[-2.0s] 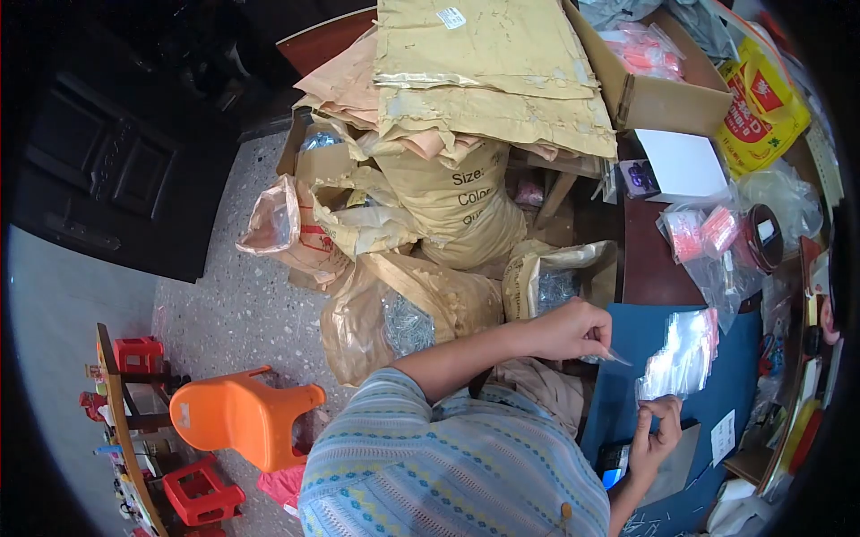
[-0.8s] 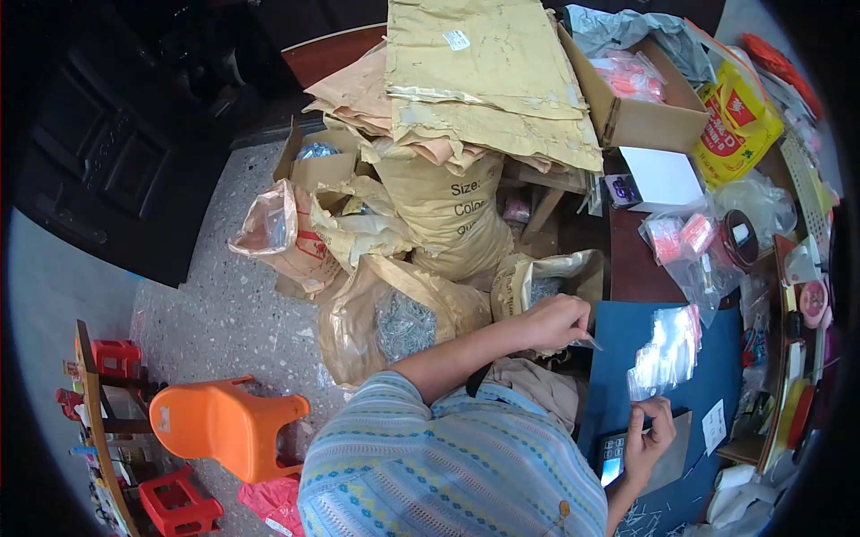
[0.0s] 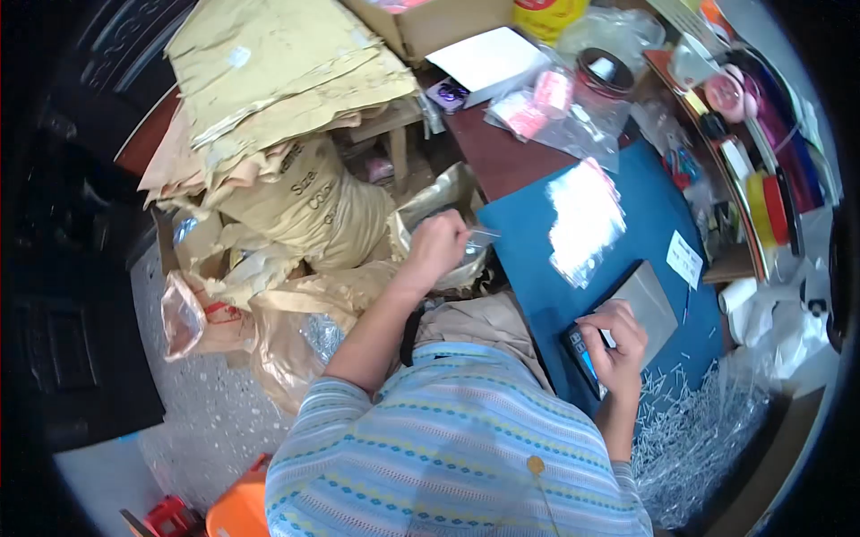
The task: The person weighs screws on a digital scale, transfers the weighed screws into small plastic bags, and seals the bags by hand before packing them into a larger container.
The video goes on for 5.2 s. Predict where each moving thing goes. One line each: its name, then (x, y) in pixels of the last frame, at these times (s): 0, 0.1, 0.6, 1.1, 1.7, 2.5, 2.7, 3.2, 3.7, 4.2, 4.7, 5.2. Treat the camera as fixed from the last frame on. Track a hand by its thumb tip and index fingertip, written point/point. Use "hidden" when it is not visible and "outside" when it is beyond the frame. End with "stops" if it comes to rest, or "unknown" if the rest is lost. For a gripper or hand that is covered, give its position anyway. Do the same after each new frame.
handful of silver screws: hidden hidden hidden hidden hidden hidden hidden (700, 404) (688, 384) (656, 333) (666, 336) (666, 336)
large clear plastic bag: (705, 436) (705, 436) (705, 436) (705, 436) (705, 436) (731, 429) (731, 430) (702, 449) stops
left hand: (468, 233)/(459, 233) (464, 235)/(456, 229) (520, 191)/(514, 173) (601, 242)/(625, 207) (592, 252)/(615, 232) (594, 253)/(615, 232) unknown
right hand: (581, 325)/(585, 323) (586, 330)/(590, 328) (624, 353)/(628, 353) (641, 425)/(648, 423) (691, 404)/(709, 412) (733, 424)/(742, 436) (721, 427)/(738, 433) (685, 404)/(693, 397) (676, 382)/(680, 379) (646, 338)/(650, 326) (666, 395)/(670, 391) (661, 386)/(664, 382)

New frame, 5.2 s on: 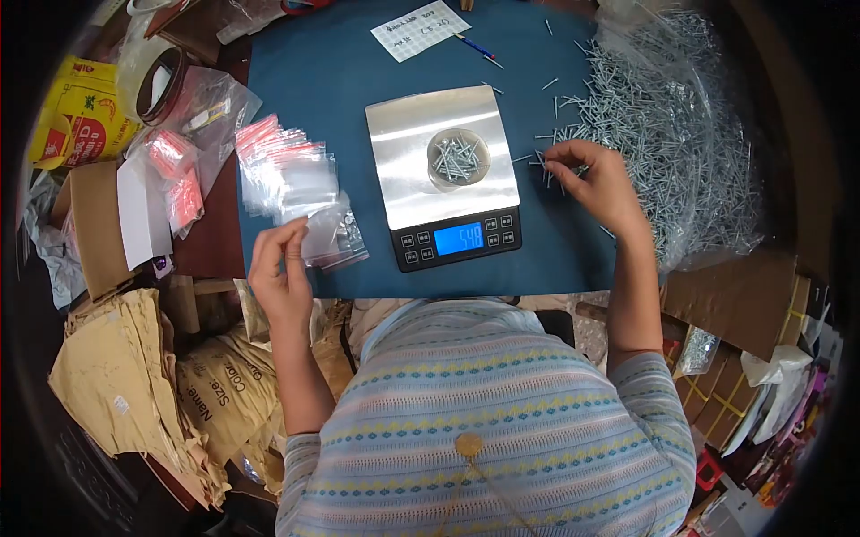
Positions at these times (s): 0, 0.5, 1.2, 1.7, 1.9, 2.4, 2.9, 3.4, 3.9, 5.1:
small clear plastic cup: (458, 157) (458, 157) (458, 157) (458, 157) (458, 157) (458, 157) (458, 157) (458, 157) (458, 157) (475, 170)
small clear zip bag: (322, 228) (450, 305) (383, 256) (358, 249) (367, 246) (364, 246) (363, 226) (371, 215) (355, 213) (437, 195)
handful of silver screws: (457, 158) (457, 158) (457, 158) (457, 158) (457, 158) (457, 158) (457, 158) (457, 158) (457, 158) (478, 169)
left hand: (297, 232)/(300, 223) (447, 300)/(437, 286) (365, 265)/(358, 269) (371, 269)/(363, 274) (378, 266)/(371, 271) (375, 266)/(369, 269) (365, 251)/(361, 245) (374, 247)/(371, 244) (356, 242)/(353, 238) (432, 218)/(436, 211)
right hand: (553, 166)/(552, 156) (452, 299)/(454, 288) (526, 175)/(529, 178) (457, 170)/(473, 162) (468, 157)/(480, 153) (488, 137)/(481, 141) (517, 144)/(521, 129) (452, 147)/(454, 130) (551, 126)/(556, 114) (475, 201)/(456, 143)

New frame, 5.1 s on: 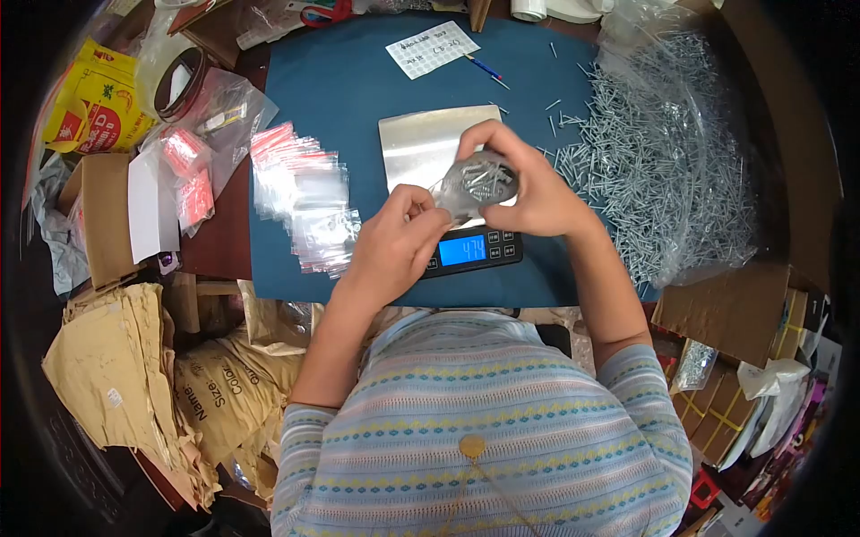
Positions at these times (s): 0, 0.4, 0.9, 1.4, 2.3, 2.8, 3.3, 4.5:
small clear zip bag: (445, 205) (445, 202) (450, 233) (455, 257) (300, 320) hidden hidden hidden
handful of silver screws: (484, 181) (449, 198) (450, 237) hidden hidden hidden hidden hidden
handful of silver screws: hidden hidden hidden hidden hidden (594, 159) (459, 181) (461, 183)
left hand: (439, 227)/(443, 220) (443, 224)/(445, 219) (425, 240)/(423, 231) (446, 263)/(440, 258) (306, 290)/(294, 289) (329, 268)/(321, 264) (353, 272)/(350, 259) (335, 235)/(341, 218)
right hand: (480, 212)/(465, 156) (489, 202)/(470, 162) (474, 229)/(476, 214) (461, 268)/(479, 255) (549, 160)/(576, 147) (586, 166)/(582, 151) (469, 187)/(462, 172) (546, 178)/(547, 159)

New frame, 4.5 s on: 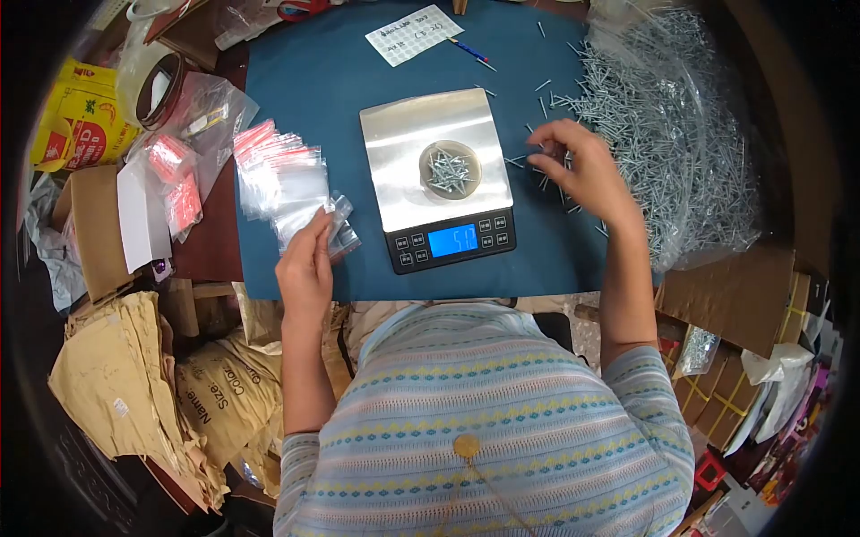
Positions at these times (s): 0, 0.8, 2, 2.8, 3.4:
small clear zip bag: (322, 220) (407, 266) (420, 216) (406, 213) (364, 269)
handful of silver screws: (447, 172) (447, 172) (459, 173) (406, 217) hidden
left hand: (321, 232)/(326, 215) (409, 252)/(396, 253) (412, 245)/(415, 237) (379, 233)/(377, 231) (365, 279)/(360, 268)
right hand: (537, 162)/(537, 142) (461, 164)/(447, 162) (456, 215)/(449, 148) (440, 217)/(432, 182) (370, 289)/(373, 272)

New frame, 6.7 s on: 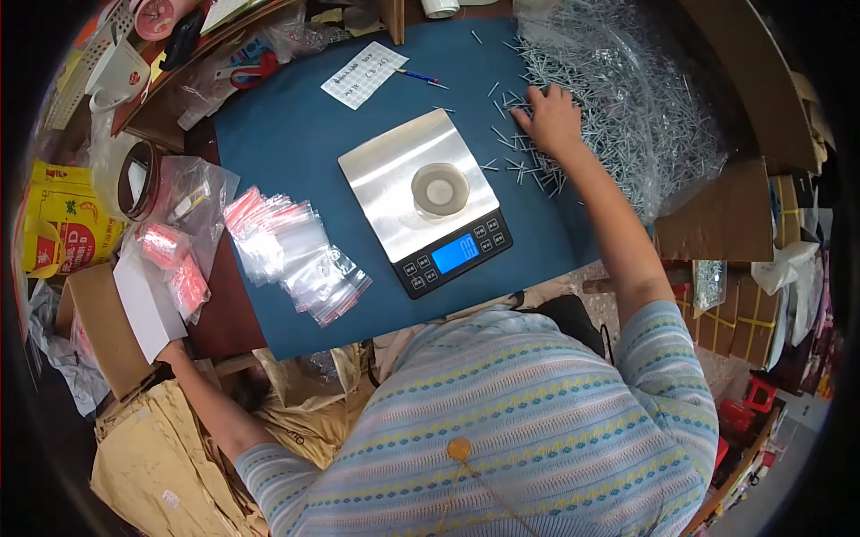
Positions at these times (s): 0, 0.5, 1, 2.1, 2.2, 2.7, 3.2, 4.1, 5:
small clear plastic cup: (439, 191) (439, 191) (439, 191) (439, 191) (439, 191) (439, 191) (439, 191) (439, 191) (454, 209)
small clear zip bag: (329, 286) (329, 286) (329, 286) (328, 271) (328, 266) (323, 264) (336, 255) (473, 267) (430, 238)
handful of silver screws: hidden (549, 116) (546, 116) (432, 191) (432, 191) (432, 191) (432, 191) (432, 191) (456, 213)
right hand: (515, 111)/(530, 92) (533, 126)/(538, 100) (544, 125)/(537, 111) (506, 157)/(503, 147) (492, 169)/(493, 155) (505, 149)/(510, 145) (447, 187)/(447, 175) (459, 236)/(464, 243) (460, 231)/(433, 205)

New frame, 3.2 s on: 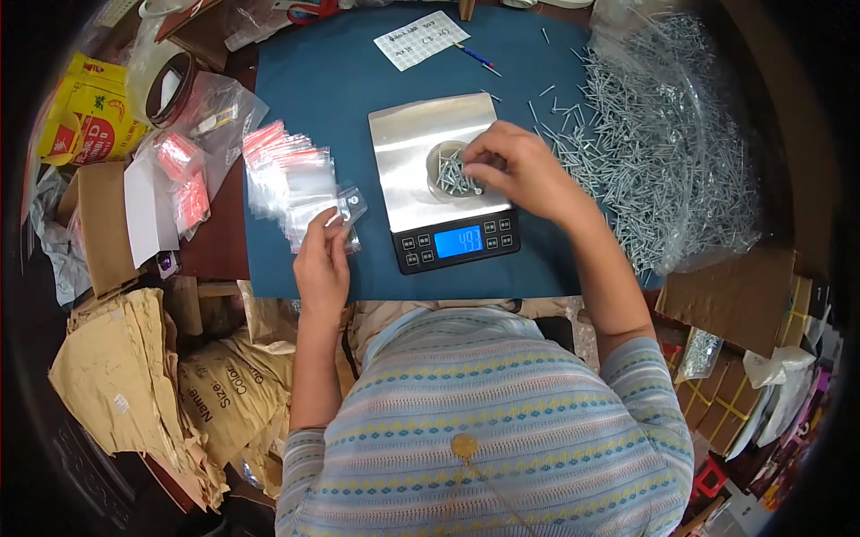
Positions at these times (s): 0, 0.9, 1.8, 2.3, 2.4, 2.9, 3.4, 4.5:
small clear plastic cup: (454, 170) (454, 170) (468, 196) (482, 165) (478, 176) stops
small clear zip bag: (343, 209) (472, 260) (439, 218) (437, 217) (441, 222) (445, 237) (460, 256) hidden
handful of silver screws: (454, 175) (454, 175) (470, 201) (440, 227) (442, 227) hidden hidden hidden
left hand: (339, 232)/(336, 215) (455, 266)/(431, 270) (440, 239)/(444, 234) (435, 241)/(438, 234) (429, 240)/(431, 236) (448, 256)/(441, 240) (447, 260)/(442, 256) (315, 285)/(309, 266)
right hand: (470, 173)/(474, 161) (464, 225)/(468, 234) (467, 220)/(447, 186) (482, 203)/(482, 135) (473, 209)/(481, 142) (465, 243)/(472, 237) (462, 266)/(480, 255) (582, 175)/(577, 160)

